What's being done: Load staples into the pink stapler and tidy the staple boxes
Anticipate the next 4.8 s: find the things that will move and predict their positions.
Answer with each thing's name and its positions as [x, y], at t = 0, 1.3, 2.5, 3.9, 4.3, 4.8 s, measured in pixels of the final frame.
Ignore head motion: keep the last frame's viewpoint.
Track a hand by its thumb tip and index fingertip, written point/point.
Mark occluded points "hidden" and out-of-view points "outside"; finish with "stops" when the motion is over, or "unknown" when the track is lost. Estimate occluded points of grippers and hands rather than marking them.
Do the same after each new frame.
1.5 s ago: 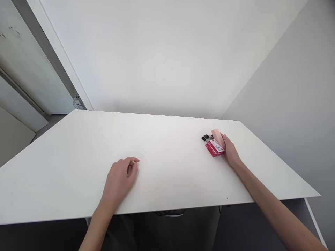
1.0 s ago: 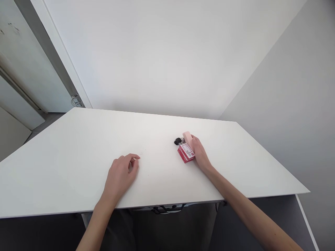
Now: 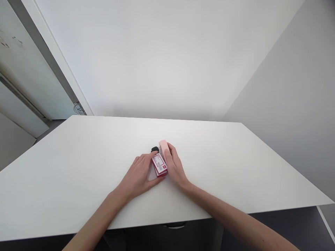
pink stapler: [164, 149] [159, 154] [162, 155] stops
small black staple remover: [155, 150] [150, 146] [150, 146] [150, 146] [150, 146] [145, 144]
red and white staple box: [160, 163] [119, 146] [96, 153] stops
red and white staple box: [160, 167] [118, 148] [111, 152] stops
red and white staple box: [160, 171] [149, 164] [150, 165] [87, 161] stops
left hand: [163, 176]/[159, 154] [123, 155]/[112, 139] [147, 166]/[146, 152] [96, 163]/[73, 155] [129, 163]/[130, 150] [149, 147]/[150, 143]
right hand: [167, 148]/[164, 144] [162, 145]/[162, 138] [170, 140]/[167, 137] [168, 143]/[166, 140] [166, 143]/[162, 142] [166, 142]/[161, 142]

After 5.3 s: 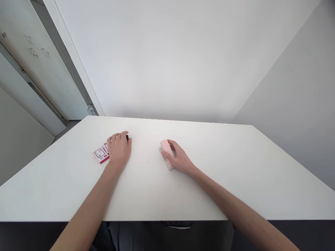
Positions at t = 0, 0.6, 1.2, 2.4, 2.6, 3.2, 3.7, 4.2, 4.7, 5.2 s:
left hand: [129, 139]/[129, 134] [153, 146]/[153, 145] [159, 151]/[157, 154] [164, 161]/[157, 157] [164, 160]/[158, 158] [164, 159]/[161, 157] [163, 159]/[162, 157] [163, 159]/[162, 158] [163, 157]/[166, 159] [160, 157]/[165, 159]
right hand: [163, 152]/[164, 142] [164, 152]/[163, 147] stops

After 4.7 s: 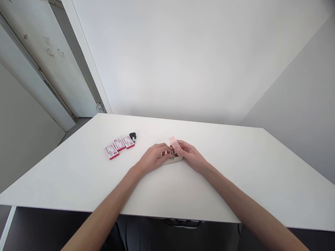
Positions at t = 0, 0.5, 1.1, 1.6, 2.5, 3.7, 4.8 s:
pink stapler: [175, 149] [176, 149] [174, 149] [174, 150] [175, 151] [178, 145] [172, 139]
left hand: [172, 155]/[174, 156] [170, 154]/[174, 157] [169, 158]/[172, 159] [169, 157]/[172, 157] [165, 148]/[166, 147] [151, 136]/[148, 139] [163, 135]/[180, 146]
right hand: [176, 148]/[170, 144] [177, 147]/[171, 146] [176, 148]/[169, 148] [176, 148]/[169, 148] [176, 148]/[170, 145] [177, 144]/[177, 143] [172, 155]/[168, 153]

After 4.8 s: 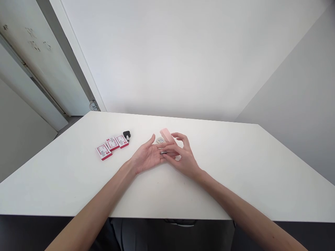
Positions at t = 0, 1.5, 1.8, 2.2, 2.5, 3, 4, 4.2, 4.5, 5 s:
pink stapler: [167, 137] [161, 144] [159, 140] [148, 135] [138, 133] stops
red and white staple box: [104, 151] [104, 151] [104, 151] [104, 151] [104, 151] [104, 151] [149, 167] [159, 156] [161, 148] [160, 149]
strip of metal staples: [163, 152] [176, 139] [181, 135] [179, 136] [177, 137] [180, 138] [174, 146] [173, 144] stops
left hand: [158, 133]/[175, 145] [174, 174]/[187, 160] [173, 158]/[175, 138] [168, 145]/[163, 131] [160, 140]/[155, 131] [139, 151]/[143, 150] [155, 173]/[148, 162] [164, 160]/[157, 154] [164, 152]/[160, 146] [164, 153]/[158, 147]
right hand: [167, 154]/[163, 152] [177, 138]/[172, 139] [182, 135]/[179, 136] [180, 136]/[177, 137] [179, 137]/[175, 137] [182, 138]/[178, 139] [177, 147]/[175, 146] [176, 144]/[175, 144] stops

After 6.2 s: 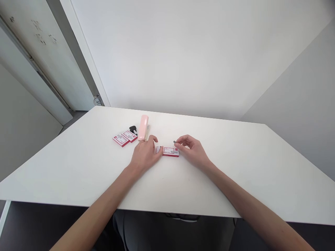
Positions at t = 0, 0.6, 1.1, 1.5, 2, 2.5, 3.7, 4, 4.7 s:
red and white staple box: [170, 151] [175, 156] [175, 157] [176, 157] [176, 156] [170, 149] [163, 153] [149, 159] [108, 150]
strip of metal staples: [175, 142] [167, 153] [169, 154] hidden hidden hidden hidden hidden hidden
left hand: [161, 147]/[157, 144] [164, 148]/[165, 145] [167, 151]/[167, 146] [170, 152]/[172, 147] [176, 162]/[174, 154] [172, 152]/[167, 148] [163, 158]/[159, 151] [149, 163]/[146, 156] [118, 150]/[102, 147]
right hand: [176, 144]/[178, 144] [170, 152]/[170, 152] [174, 148]/[173, 150] [173, 147]/[172, 150] [175, 145]/[172, 149] [176, 145]/[173, 143] [175, 146]/[173, 142] [177, 147]/[175, 144] [176, 150]/[173, 148]

